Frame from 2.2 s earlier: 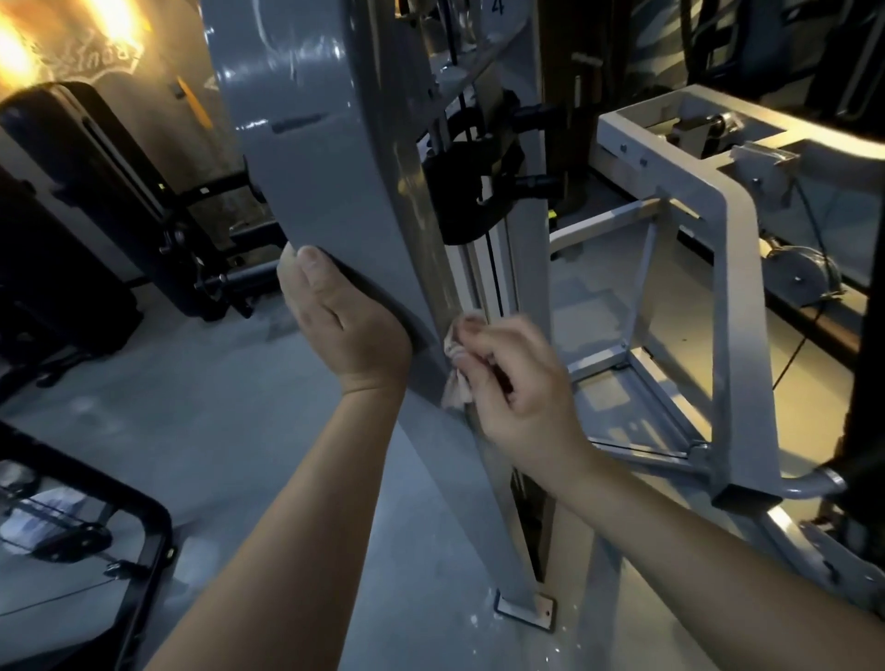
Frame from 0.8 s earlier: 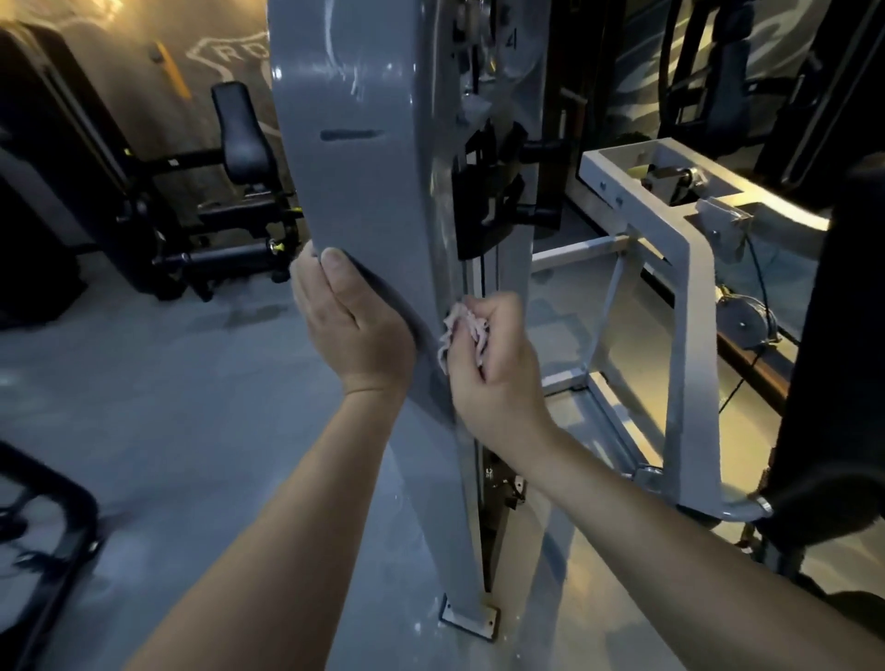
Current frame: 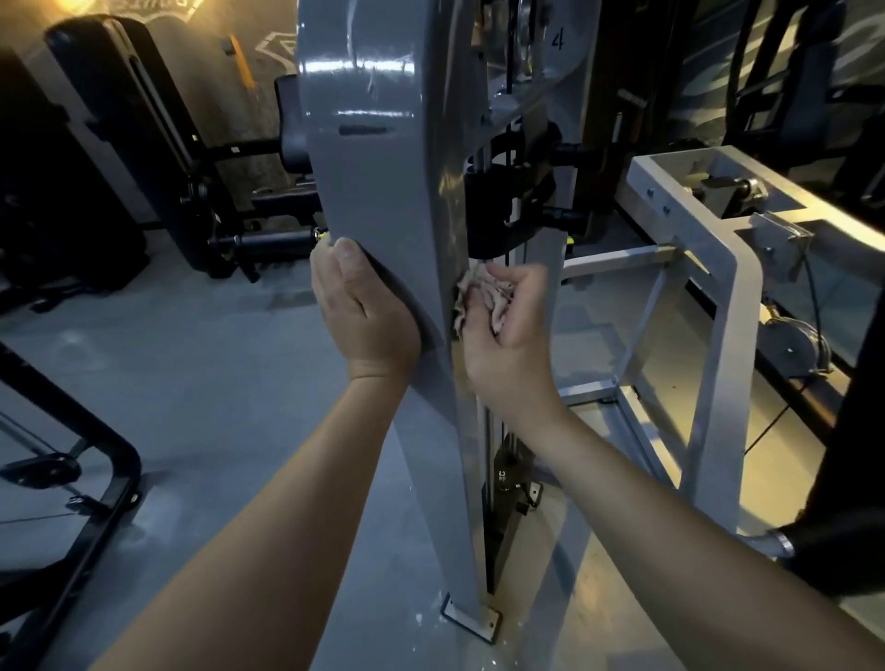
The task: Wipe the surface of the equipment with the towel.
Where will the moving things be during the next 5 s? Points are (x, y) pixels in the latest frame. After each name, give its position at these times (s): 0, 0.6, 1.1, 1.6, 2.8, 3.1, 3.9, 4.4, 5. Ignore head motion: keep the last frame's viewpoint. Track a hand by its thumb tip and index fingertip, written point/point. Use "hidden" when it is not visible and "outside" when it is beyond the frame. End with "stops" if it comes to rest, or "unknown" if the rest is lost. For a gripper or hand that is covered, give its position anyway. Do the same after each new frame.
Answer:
small white towel: (481, 295) (464, 342) (470, 256) (459, 303) (450, 291) (447, 293) (441, 310) (434, 253) (437, 174)
left hand: (335, 251)/(366, 263) (332, 248)/(365, 252) (333, 248)/(362, 243) (284, 164)/(315, 163) (289, 157)/(321, 157) (289, 156)/(325, 157) (282, 153)/(327, 162) (277, 148)/(328, 165) (286, 159)/(325, 162)
right hand: (470, 293)/(488, 281) (464, 328)/(459, 325) (471, 256)/(469, 261) (465, 298)/(457, 310) (463, 281)/(447, 280) (457, 281)/(443, 283) (440, 304)/(447, 289) (436, 239)/(455, 238) (435, 162)/(457, 179)

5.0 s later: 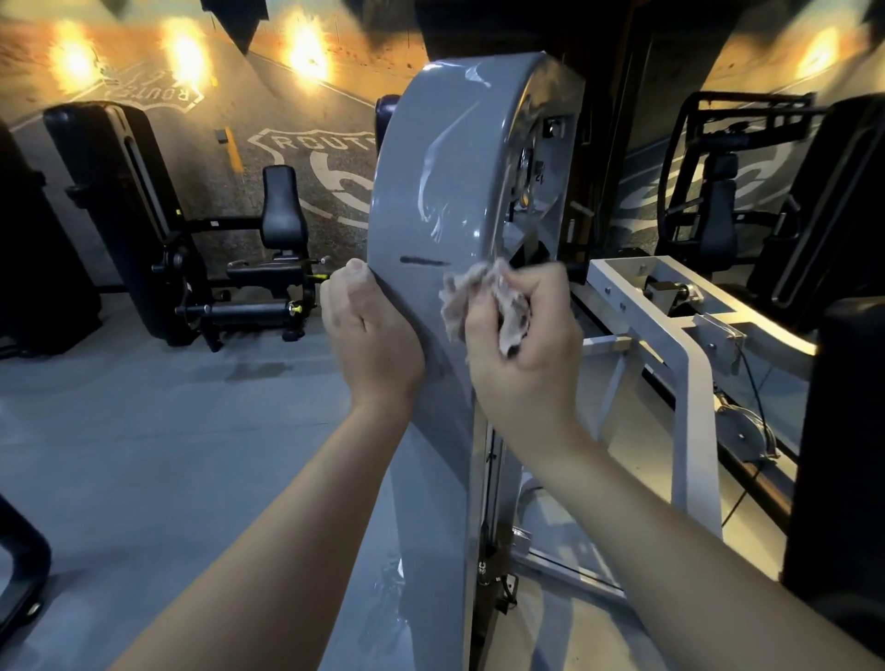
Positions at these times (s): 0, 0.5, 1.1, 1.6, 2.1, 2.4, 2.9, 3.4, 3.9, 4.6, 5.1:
small white towel: (484, 300) (486, 289) (498, 276) (526, 179) (512, 236) (513, 239) (522, 191) (530, 381) (557, 405) (562, 442) (577, 457)
left hand: (346, 275)/(379, 279) (347, 274)/(379, 283) (349, 276)/(381, 291) (349, 279)/(382, 292) (348, 275)/(383, 292) (352, 272)/(382, 287) (353, 267)/(379, 287) (451, 382)/(440, 357) (561, 428)/(526, 386) (512, 409)/(531, 418) (552, 442)/(573, 401)
right hand: (484, 291)/(500, 304) (480, 270)/(501, 292) (482, 253)/(496, 278) (518, 161)/(526, 194) (501, 222)/(511, 248) (501, 224)/(514, 253) (519, 178)/(531, 206) (549, 351)/(525, 347) (584, 376)/(555, 376) (579, 405)/(597, 417) (587, 418)/(568, 407)

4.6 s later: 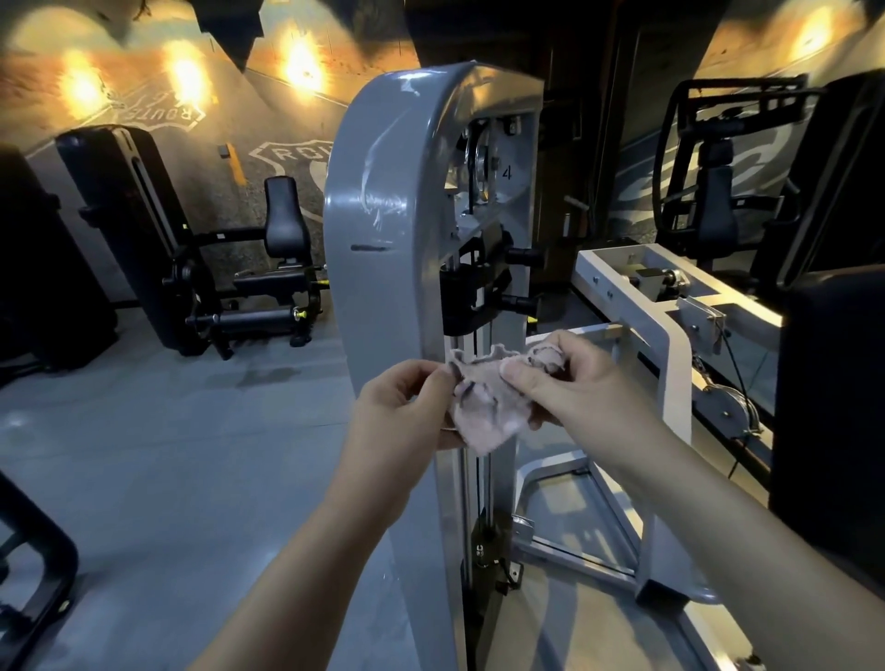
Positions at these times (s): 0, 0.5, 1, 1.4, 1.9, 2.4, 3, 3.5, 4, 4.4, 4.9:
small white towel: (492, 397) (507, 410) (524, 421) (517, 430) (479, 439) (541, 413) (561, 431) (508, 404) (510, 339) (418, 275) (420, 224)
left hand: (448, 370)/(465, 378) (482, 397)/(499, 360) (508, 412)/(499, 404) (471, 366)/(476, 379) (457, 336)/(464, 351) (492, 393)/(502, 383) (507, 393)/(481, 426) (475, 388)/(498, 398) (423, 311)/(417, 349) (300, 199)/(307, 217) (303, 200)/(317, 218)
right hand: (504, 363)/(527, 376) (517, 377)/(502, 369) (530, 384)/(515, 360) (581, 397)/(536, 364) (504, 410)/(516, 426) (591, 350)/(570, 345) (591, 381)/(619, 393) (546, 381)/(528, 377) (527, 298)/(521, 303) (425, 317)/(433, 259) (428, 259)/(443, 205)

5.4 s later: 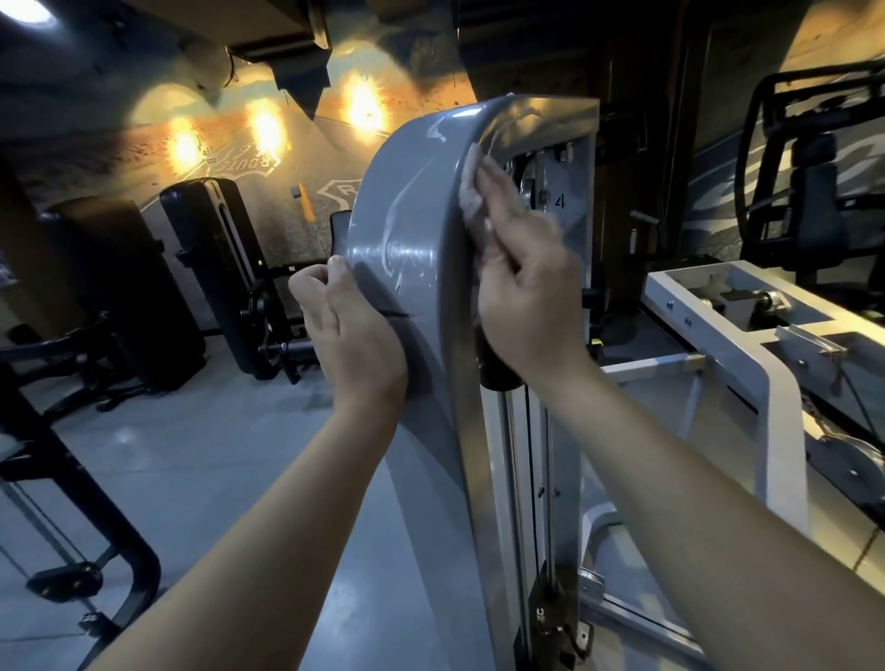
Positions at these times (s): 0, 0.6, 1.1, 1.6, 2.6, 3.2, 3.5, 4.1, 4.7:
small white towel: (472, 187) (465, 207) (462, 228) (470, 228) (475, 206) (501, 140) (488, 154) (444, 271) (409, 444)
left hand: (328, 264)/(345, 277) (326, 266)/(353, 285) (324, 269)/(349, 289) (326, 270)/(354, 294) (322, 273)/(344, 291) (323, 276)/(347, 293) (324, 278)/(347, 296) (311, 285)/(335, 296) (381, 408)/(371, 430)
right hand: (491, 229)/(493, 162) (508, 255)/(491, 193) (496, 267)/(473, 225) (499, 265)/(485, 225) (492, 223)/(480, 210) (505, 155)/(496, 159) (499, 172)/(492, 169) (458, 298)/(439, 273) (418, 392)/(400, 383)

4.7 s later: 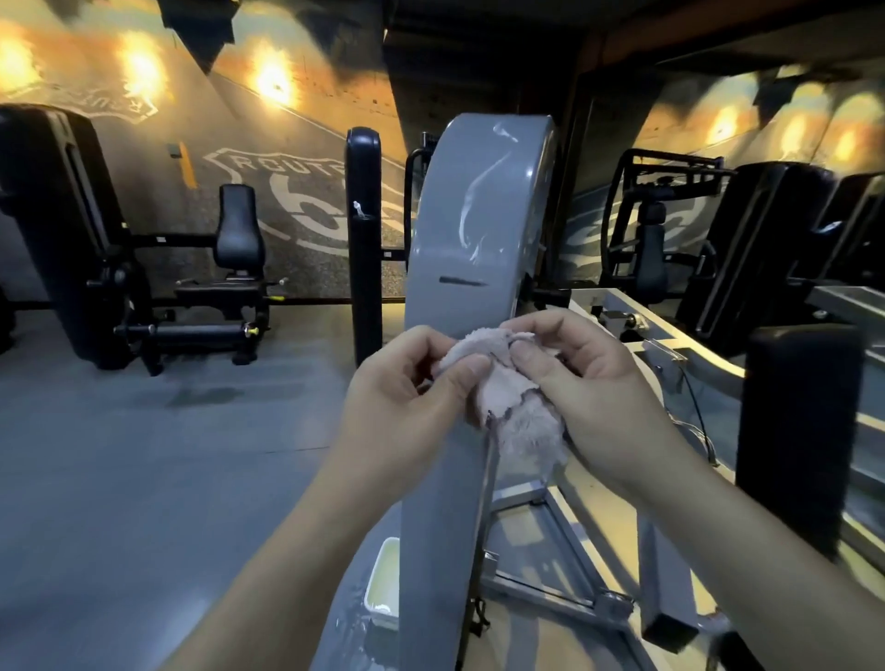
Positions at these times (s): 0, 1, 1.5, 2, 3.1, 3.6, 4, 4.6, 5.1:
small white towel: (506, 390) (461, 265) (469, 269) (499, 280) (466, 231) (449, 209) (450, 245) (456, 153) (452, 137)
left hand: (480, 360)/(467, 379) (435, 252)/(441, 239) (442, 250)/(443, 257) (458, 281)/(465, 278) (437, 202)/(433, 213) (379, 206)/(396, 200) (373, 208)/(391, 227) stops
right hand: (511, 347)/(502, 338) (471, 231)/(477, 217) (482, 260)/(487, 230) (523, 262)/(519, 251) (484, 204)/(487, 209) (458, 227)/(468, 196) (475, 270)/(453, 246) (465, 140)/(463, 148) (464, 119)/(467, 119)

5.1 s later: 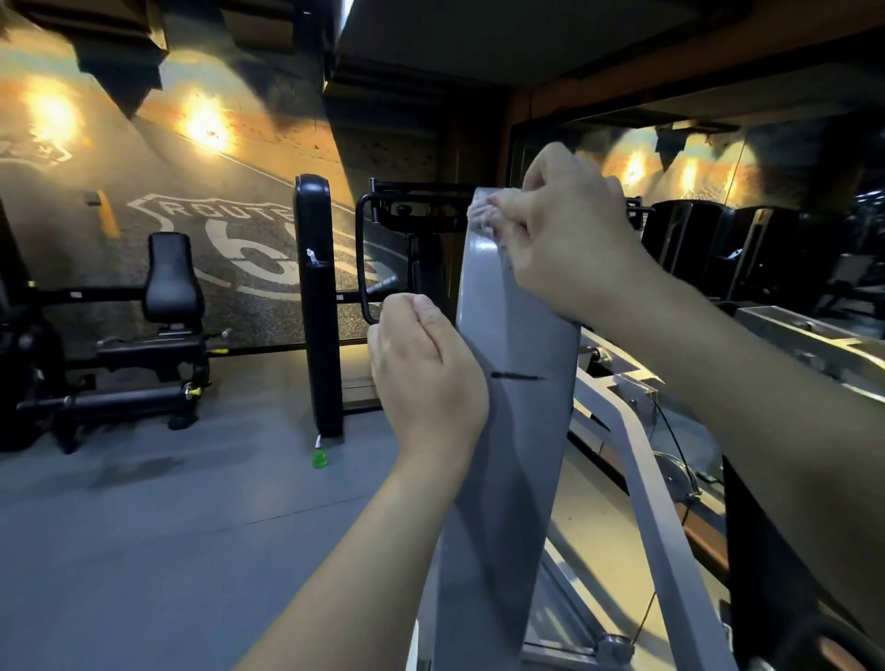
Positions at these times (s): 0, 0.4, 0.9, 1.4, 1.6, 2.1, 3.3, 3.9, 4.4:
small white towel: (485, 219) (477, 202) (528, 211) (515, 188) (522, 253) (509, 253) (469, 190) (511, 303) (528, 343)
left hand: (411, 303)/(432, 322) (410, 302)/(430, 324) (435, 219)/(444, 242) (431, 230)/(446, 252) (433, 228)/(447, 250) (431, 229)/(450, 253) (428, 234)/(452, 259) (406, 248)/(428, 267) (410, 297)/(428, 308)
right hand: (503, 203)/(498, 200) (490, 187)/(487, 185) (540, 204)/(535, 205) (523, 177)/(521, 174) (537, 263)/(539, 265) (523, 259)/(530, 261) (484, 188)/(473, 197) (527, 327)/(493, 288) (552, 363)/(510, 329)

